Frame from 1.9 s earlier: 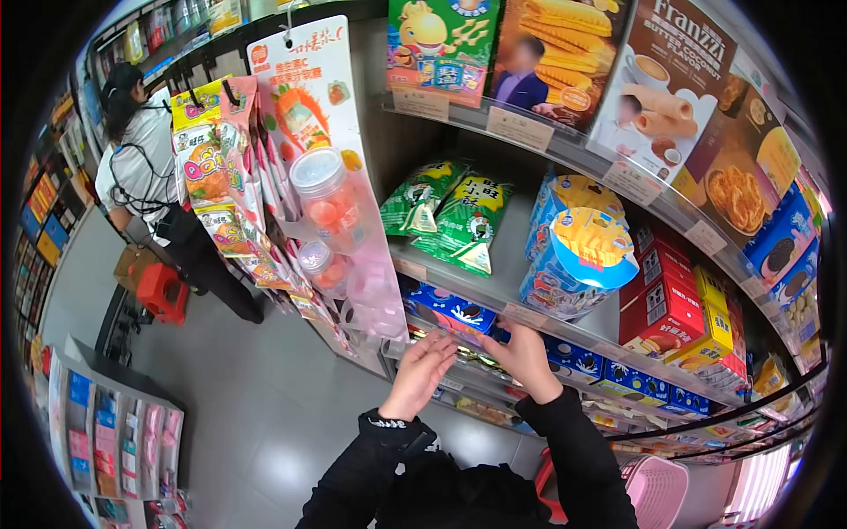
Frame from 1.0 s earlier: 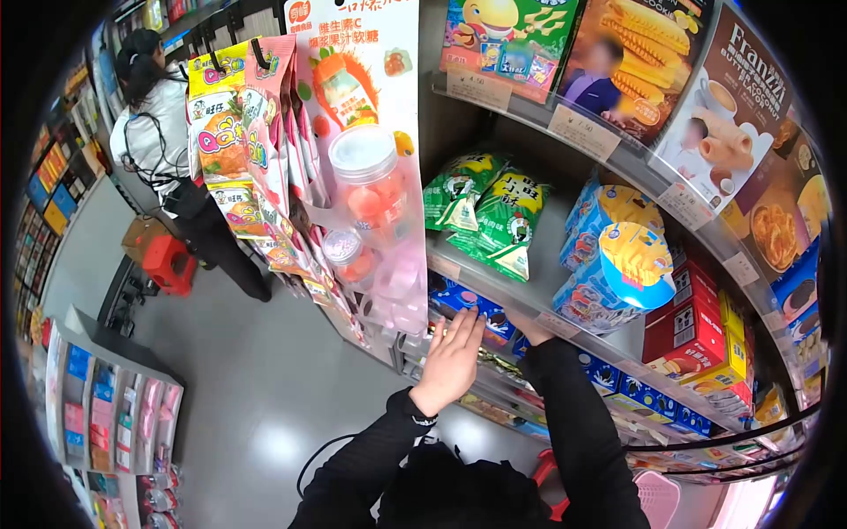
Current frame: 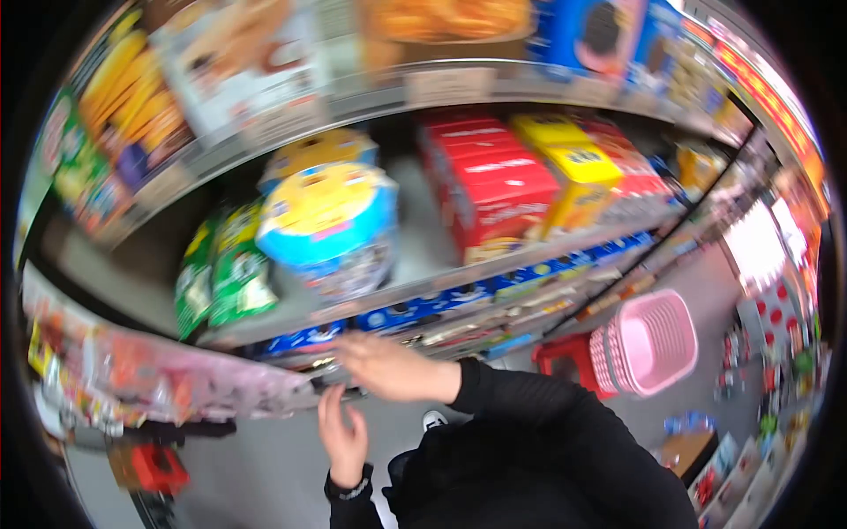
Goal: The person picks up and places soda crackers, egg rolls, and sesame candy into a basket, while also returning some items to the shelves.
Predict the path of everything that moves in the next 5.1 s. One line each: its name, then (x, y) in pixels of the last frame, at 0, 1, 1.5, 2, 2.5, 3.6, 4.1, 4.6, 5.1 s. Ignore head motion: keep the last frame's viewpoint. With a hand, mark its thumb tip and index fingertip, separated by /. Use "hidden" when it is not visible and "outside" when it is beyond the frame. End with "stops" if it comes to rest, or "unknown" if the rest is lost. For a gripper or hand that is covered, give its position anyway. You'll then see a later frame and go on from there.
beige soda cracker bag: hidden (588, 281) (588, 281) (590, 279) (602, 289) (631, 330) (670, 349) (657, 348) (641, 351)
left hand: (349, 409)/(342, 389) (537, 376)/(536, 365) (592, 359)/(589, 350) (584, 355)/(581, 349) (569, 336)/(569, 331) (632, 327)/(630, 327) (683, 339)/(677, 341) (660, 347)/(660, 355) (653, 352)/(649, 349)
right hand: (357, 374)/(341, 355) (610, 366)/(603, 354) (603, 275)/(591, 283) (607, 268)/(600, 272) (623, 291)/(619, 291) (678, 346)/(674, 352) (712, 356)/(707, 359) (688, 351)/(686, 353) (669, 355)/(665, 357)

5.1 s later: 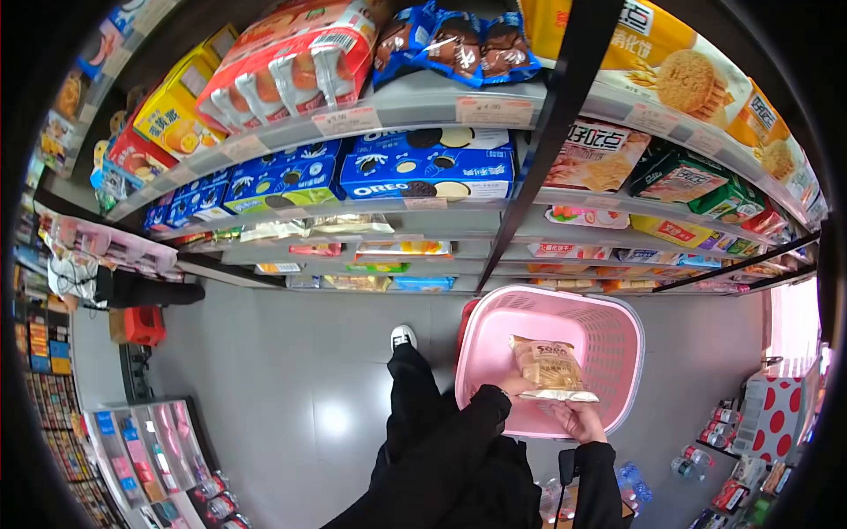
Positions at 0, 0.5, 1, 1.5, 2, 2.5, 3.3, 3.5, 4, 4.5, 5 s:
beige soda cracker bag: (347, 225) (347, 225) (347, 225) (347, 225) (339, 239) (343, 236) (428, 325) (500, 382) (559, 373) (559, 363) (552, 362)
left hand: (541, 382)/(544, 374) (541, 379)/(546, 360) (539, 384)/(547, 369) (367, 305)/(371, 282) (305, 247)/(305, 225) (287, 243)/(293, 236) (361, 343)/(380, 336) (445, 394)/(461, 389) (539, 382)/(541, 387) (543, 384)/(544, 376) (469, 360)/(478, 352)
right hand: (568, 401)/(562, 399) (567, 397)/(558, 400) (562, 397)/(552, 397) (492, 352)/(492, 349) (379, 231)/(392, 218) (379, 231)/(383, 229) (463, 423)/(469, 426) (535, 474)/(538, 475) (598, 423)/(597, 422) (590, 413)/(591, 412) (552, 404)/(562, 389)

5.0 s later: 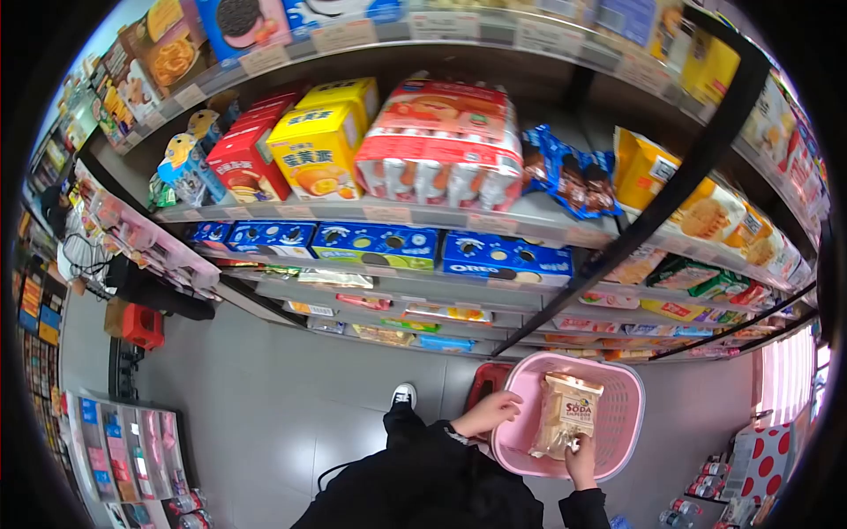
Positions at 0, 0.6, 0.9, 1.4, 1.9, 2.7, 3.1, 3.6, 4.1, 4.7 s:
beige soda cracker bag: (335, 278) (335, 278) (349, 284) (336, 286) (384, 324) (555, 438) (556, 425) (549, 409) (543, 410) (539, 408)
left hand: (516, 409)/(523, 403) (290, 302)/(294, 294) (276, 318)/(283, 313) (295, 297)/(309, 299) (339, 325)/(351, 321) (519, 443)/(525, 435) (526, 429)/(528, 437) (509, 446)/(517, 433) (503, 458)/(506, 447) (424, 422)/(431, 412)
right hand: (571, 448)/(579, 436) (386, 305)/(388, 297) (367, 285)/(380, 276) (370, 285)/(372, 289) (405, 367)/(408, 368) (574, 496)/(581, 501) (583, 459)/(591, 461) (582, 434)/(590, 436) (572, 440)/(576, 442) (548, 446)/(563, 428)

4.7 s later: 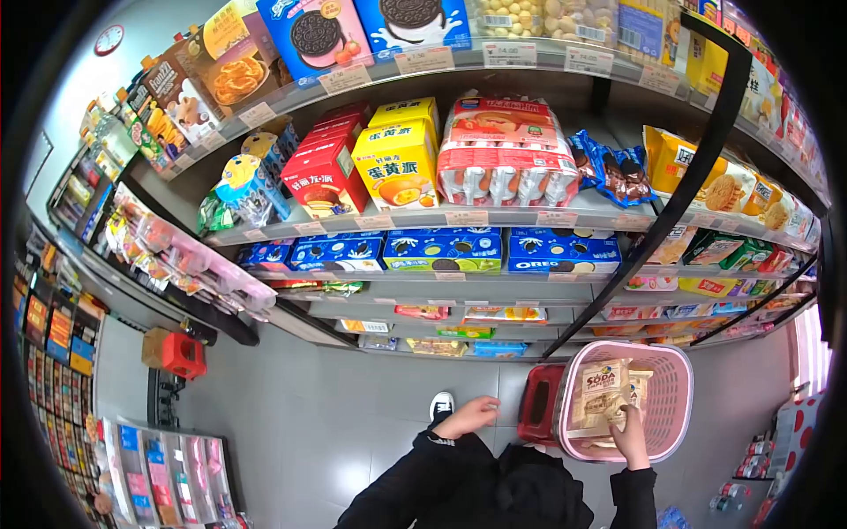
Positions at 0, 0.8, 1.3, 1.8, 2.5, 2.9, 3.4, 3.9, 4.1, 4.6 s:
orange and green rice cracker bag: (341, 287) (354, 301) (352, 300) (389, 318) (560, 399) (622, 401) (601, 389) stops
left hand: (499, 416)/(503, 407) (332, 301)/(332, 294) (325, 297)/(330, 295) (354, 312)/(369, 311) (531, 399)/(541, 397) (593, 420)/(596, 406) (581, 426)/(587, 413) (435, 358)/(443, 354) (370, 333)/(378, 328) (300, 316)/(304, 312)
right hand: (614, 426)/(625, 407) (362, 301)/(368, 291) (359, 283)/(363, 277) (406, 331)/(404, 332) (574, 443)/(579, 452) (632, 428)/(635, 433) (610, 418)/(620, 420) (518, 371)/(522, 356) (418, 349)/(421, 335) (320, 296)/(331, 288)

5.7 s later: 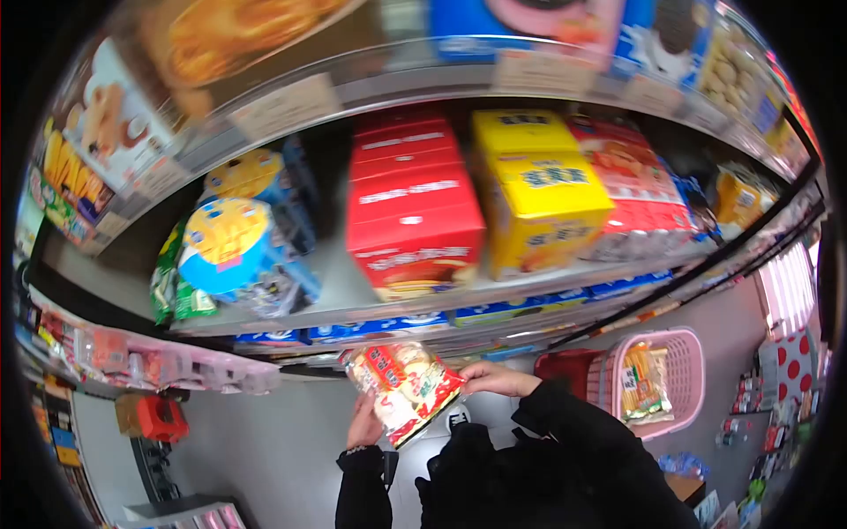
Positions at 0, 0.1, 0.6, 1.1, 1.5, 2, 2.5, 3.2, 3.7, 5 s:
red and white rice cracker bag: (402, 387) (418, 394) (591, 411) (669, 397) (670, 381) stops
red and white rice cracker bag: hidden hidden (305, 348) (305, 348) (305, 348) (305, 348) (305, 348) (316, 363) (336, 367) (654, 403)
left hand: (370, 393)/(378, 384) (387, 403)/(393, 394) (574, 421)/(571, 407) (674, 398)/(670, 394) (677, 406)/(675, 395) (626, 419)/(627, 412) (429, 402)/(429, 391) (314, 391)/(316, 382) (313, 409)/(323, 399) (644, 424)/(637, 406)
right hand: (464, 392)/(465, 394) (483, 404)/(486, 405) (630, 449)/(625, 446) (693, 422)/(688, 420) (685, 415)/(684, 406) (672, 422)/(672, 413) (561, 417)/(555, 403) (330, 353)/(334, 342) (375, 355)/(370, 358) (688, 436)/(686, 436)

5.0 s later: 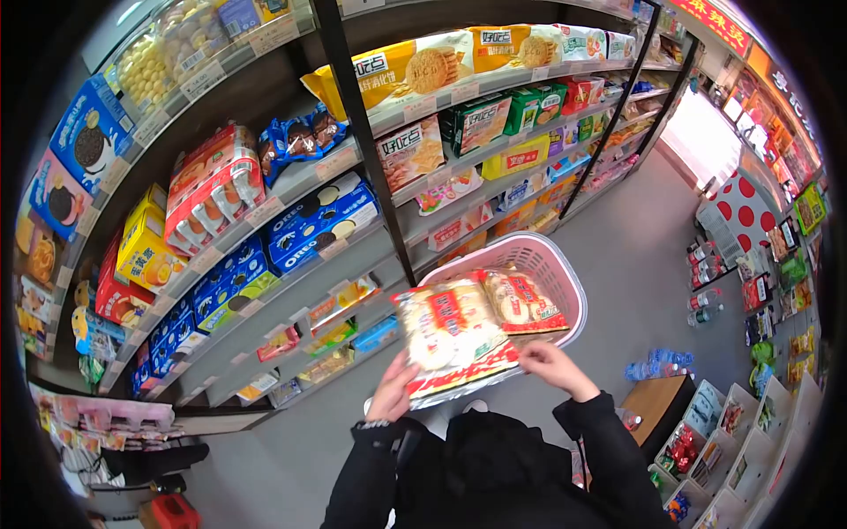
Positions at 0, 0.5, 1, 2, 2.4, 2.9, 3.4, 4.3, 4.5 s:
red and white rice cracker bag: (454, 337) (509, 312) (499, 297) stops
orange and white wafer pack: (343, 302) (343, 302) (343, 302) (343, 302) (342, 309) (336, 317) (295, 339) (286, 316) (285, 311)
left hand: (418, 368)/(417, 348) (478, 335)/(475, 321) (429, 381)/(430, 369) (307, 347)/(310, 343) (312, 324)/(312, 321) (310, 344)/(312, 345) (271, 390)/(266, 370) (256, 342)/(258, 326) (256, 340)/(257, 327)
right hand: (521, 363)/(521, 364) (557, 336)/(555, 337) (548, 359)/(555, 334) (370, 305)/(377, 294) (360, 298)/(373, 287) (366, 308)/(373, 306) (342, 345)/(346, 336) (322, 284)/(324, 276) (327, 280)/(328, 272)

